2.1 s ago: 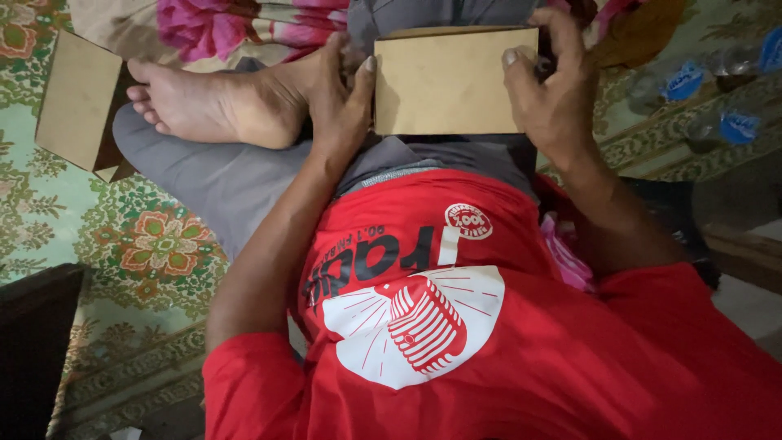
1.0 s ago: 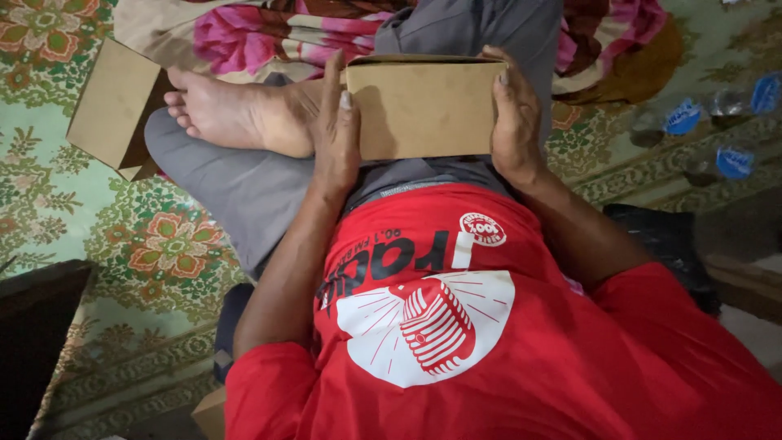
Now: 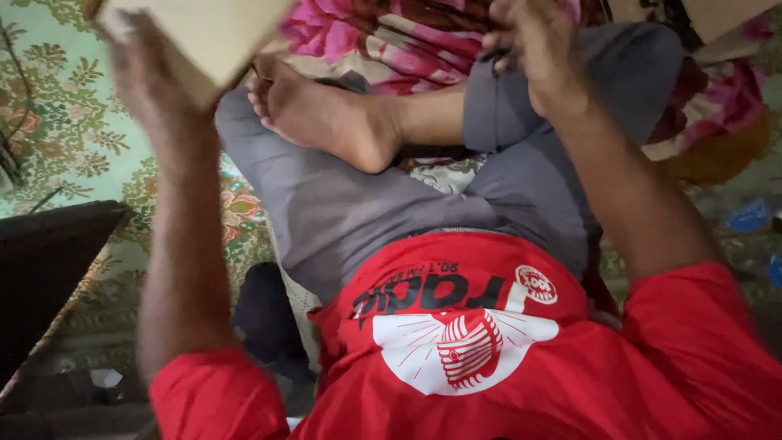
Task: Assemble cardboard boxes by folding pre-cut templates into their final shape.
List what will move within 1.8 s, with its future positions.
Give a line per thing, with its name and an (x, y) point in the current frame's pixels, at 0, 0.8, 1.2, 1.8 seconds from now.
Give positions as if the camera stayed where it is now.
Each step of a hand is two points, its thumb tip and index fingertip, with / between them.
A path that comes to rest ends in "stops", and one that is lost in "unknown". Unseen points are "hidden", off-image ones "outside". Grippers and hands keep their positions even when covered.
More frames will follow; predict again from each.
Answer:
folded brown cardboard box: (202, 34) (203, 83) stops
left hand: (143, 23)/(160, 10) (110, 97)/(82, 106) (240, 47)/(217, 29) (428, 125)/(427, 122)
right hand: (520, 5)/(503, 1) (466, 67)/(462, 73) (466, 68)/(469, 88) (460, 96)/(480, 109)

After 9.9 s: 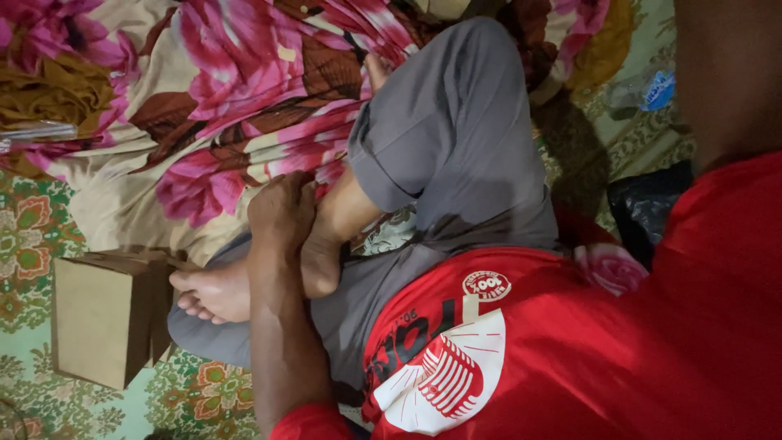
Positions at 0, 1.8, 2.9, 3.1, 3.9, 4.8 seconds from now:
brown cardboard box template with two holes: hidden (276, 191) (263, 120) (256, 121) (265, 114) (265, 132)
left hand: (312, 186)/(310, 177) (158, 186)/(198, 156) (214, 159)/(198, 150) (217, 154)/(208, 168) (218, 161)/(227, 162) (252, 151)/(187, 161)
right hand: (484, 34)/(472, 37) (286, 118)/(292, 97) (286, 84)/(285, 87) (285, 86)/(313, 94) (306, 28)/(335, 51) (294, 51)/(342, 66)

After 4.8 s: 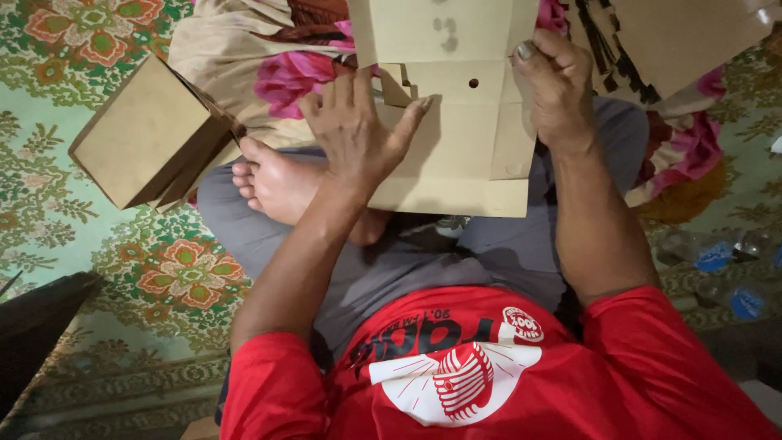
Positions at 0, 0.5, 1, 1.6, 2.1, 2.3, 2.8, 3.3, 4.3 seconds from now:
brown cardboard box template with two holes: (446, 92) (444, 97) (446, 101) (441, 104) (440, 110) (441, 107) (411, 84) (403, 87) (377, 70)
left hand: (425, 99)/(369, 71) (395, 91)/(364, 81) (430, 121)/(410, 102) (377, 87)/(371, 73) (381, 90)/(383, 83) (381, 87)/(384, 79) (333, 66)/(331, 52) (329, 63)/(333, 56) (419, 65)/(423, 86)

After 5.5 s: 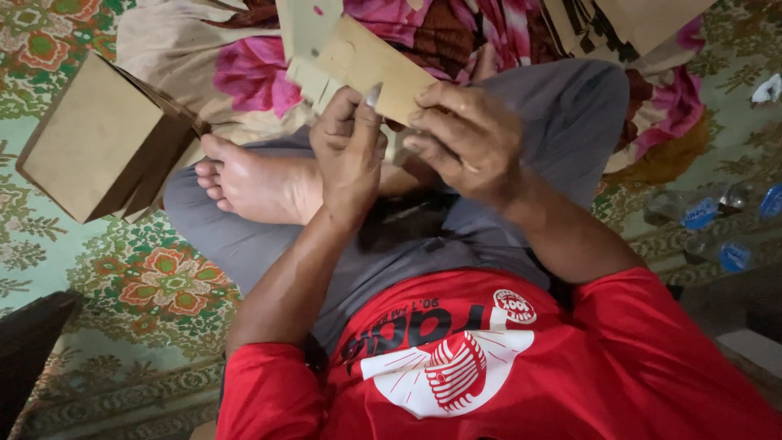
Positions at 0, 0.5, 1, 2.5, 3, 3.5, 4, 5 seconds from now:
left hand: (373, 96)/(374, 123) (377, 96)/(388, 114) (372, 96)/(378, 115) (333, 90)/(336, 83) (330, 89)/(345, 82) (355, 87)/(363, 99) (384, 110)/(384, 105) (396, 84)/(377, 72)
right hand: (407, 138)/(416, 118) (423, 117)/(428, 94) (442, 102)/(425, 88) (419, 137)/(422, 127) (414, 140)/(412, 137) (398, 133)/(402, 124) (399, 119)/(412, 109) (401, 104)/(405, 83)

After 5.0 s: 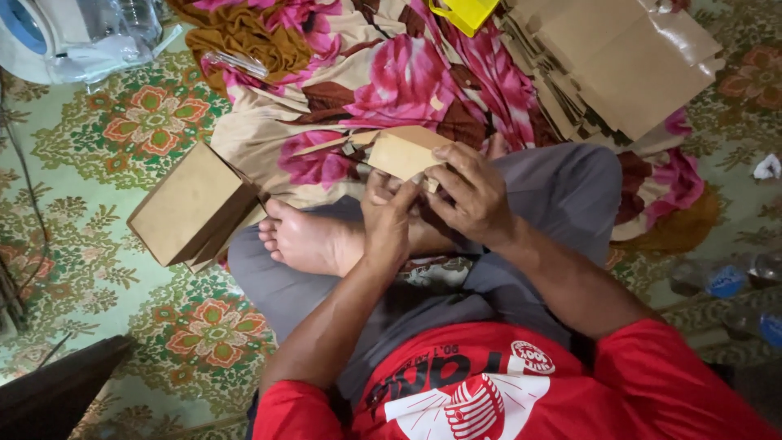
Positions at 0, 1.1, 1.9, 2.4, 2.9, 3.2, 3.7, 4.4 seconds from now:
brown cardboard box template with two holes: (397, 152) (375, 138) (406, 146) (412, 142) (414, 145) (402, 137) (429, 121) (431, 124)
left hand: (419, 171)/(405, 163) (396, 160)/(397, 155) (421, 178)/(422, 166) (444, 191)/(449, 161) (438, 193)/(448, 181) (438, 194)/(445, 192) (442, 186)/(445, 168) (443, 188)/(438, 168)
right hand: (422, 185)/(425, 170) (410, 181)/(429, 145) (428, 188)/(442, 157) (433, 182)/(455, 146) (428, 182)/(451, 156) (442, 170)/(450, 163) (459, 159)/(460, 155) (452, 167)/(451, 166)

